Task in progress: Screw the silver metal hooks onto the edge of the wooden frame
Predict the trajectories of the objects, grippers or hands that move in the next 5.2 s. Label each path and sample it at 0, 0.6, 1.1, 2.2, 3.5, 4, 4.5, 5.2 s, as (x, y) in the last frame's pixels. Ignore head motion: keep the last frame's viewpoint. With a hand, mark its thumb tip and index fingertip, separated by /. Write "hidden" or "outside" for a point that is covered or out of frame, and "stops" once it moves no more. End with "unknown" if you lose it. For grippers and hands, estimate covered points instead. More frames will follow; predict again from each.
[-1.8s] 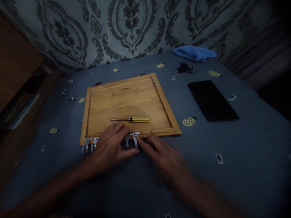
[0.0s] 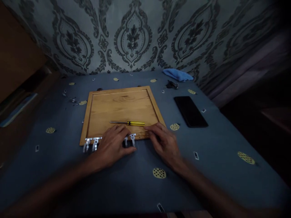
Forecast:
left hand: (134, 147)/(130, 138) (134, 148)/(131, 138) (132, 147)/(132, 137) (141, 147)/(134, 130) (140, 144)/(138, 123) (137, 146)/(136, 124) (136, 149)/(132, 132) (135, 147)/(131, 132)
right hand: (151, 132)/(143, 131) (144, 139)/(137, 139) (142, 140)/(137, 140) (95, 83)/(101, 88) (83, 110)/(83, 105) (82, 112)/(83, 107) (98, 116)/(99, 114) (105, 116)/(105, 118)

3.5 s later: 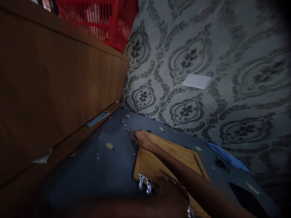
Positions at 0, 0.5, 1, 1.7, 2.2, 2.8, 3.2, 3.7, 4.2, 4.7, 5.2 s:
yellow and black screwdriver: (181, 185) (181, 185) (181, 185) (181, 185) (181, 185) (181, 185) (181, 185) (181, 185) (181, 185) (183, 186) (222, 197)
left hand: outside/(186, 190) outside/(189, 191) outside/(183, 198) outside/(183, 198) outside/(184, 199) outside/(184, 201) outside/(182, 202) outside/(183, 201) outside/(182, 204) stops
right hand: (130, 140)/(130, 135) (132, 142)/(132, 137) (147, 155)/(146, 153) (159, 162)/(157, 163) (195, 195)/(195, 202) (189, 203)/(190, 208) (188, 203)/(189, 209) (185, 200)/(189, 209) (199, 196)/(196, 194) (198, 200)/(196, 196) (224, 192)/(219, 193)

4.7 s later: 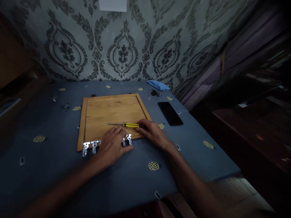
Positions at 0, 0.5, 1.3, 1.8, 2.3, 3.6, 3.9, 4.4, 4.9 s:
yellow and black screwdriver: (126, 125) (140, 119) (144, 122) (143, 123) (140, 124) (139, 125) (138, 123) (137, 122) (132, 121)
right hand: (137, 128)/(136, 126) (139, 114)/(141, 116) (142, 120)/(140, 120) (139, 122)/(139, 122) (134, 123)/(137, 120) (131, 127)/(135, 125) (135, 124)/(132, 119) (136, 123)/(133, 119) (130, 123)/(128, 118)

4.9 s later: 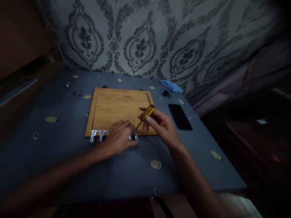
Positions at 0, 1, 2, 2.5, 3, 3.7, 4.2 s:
yellow and black screwdriver: (145, 116) (150, 119) (156, 119) (152, 120) (152, 121) (157, 120) (152, 121)
right hand: (143, 118)/(141, 113) (150, 120)/(146, 113) (154, 116)/(154, 117) (148, 119)/(149, 117) (147, 121)/(148, 119) (153, 117)/(155, 118) (147, 119)/(150, 120)

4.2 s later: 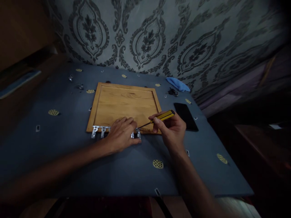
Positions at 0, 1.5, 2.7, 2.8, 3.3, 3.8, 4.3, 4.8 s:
right hand: (152, 117)/(155, 118) (148, 121)/(153, 118) (154, 118)/(150, 114) (151, 120)/(150, 117) (148, 121)/(150, 117) (149, 119)/(151, 116) (148, 119)/(151, 117) (148, 118)/(153, 116)

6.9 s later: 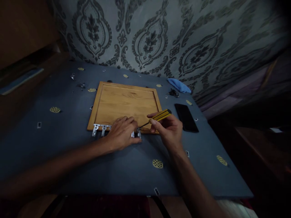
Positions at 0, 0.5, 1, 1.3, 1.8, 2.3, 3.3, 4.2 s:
yellow and black screwdriver: (156, 119) (156, 119) (163, 117) (159, 117) (155, 116) stops
right hand: (149, 119)/(150, 117) (148, 119)/(151, 118) (156, 114)/(161, 116) (152, 115)/(156, 116) (151, 116)/(150, 113) (151, 117)/(150, 113) (150, 119)/(149, 117) (149, 119)/(147, 115)

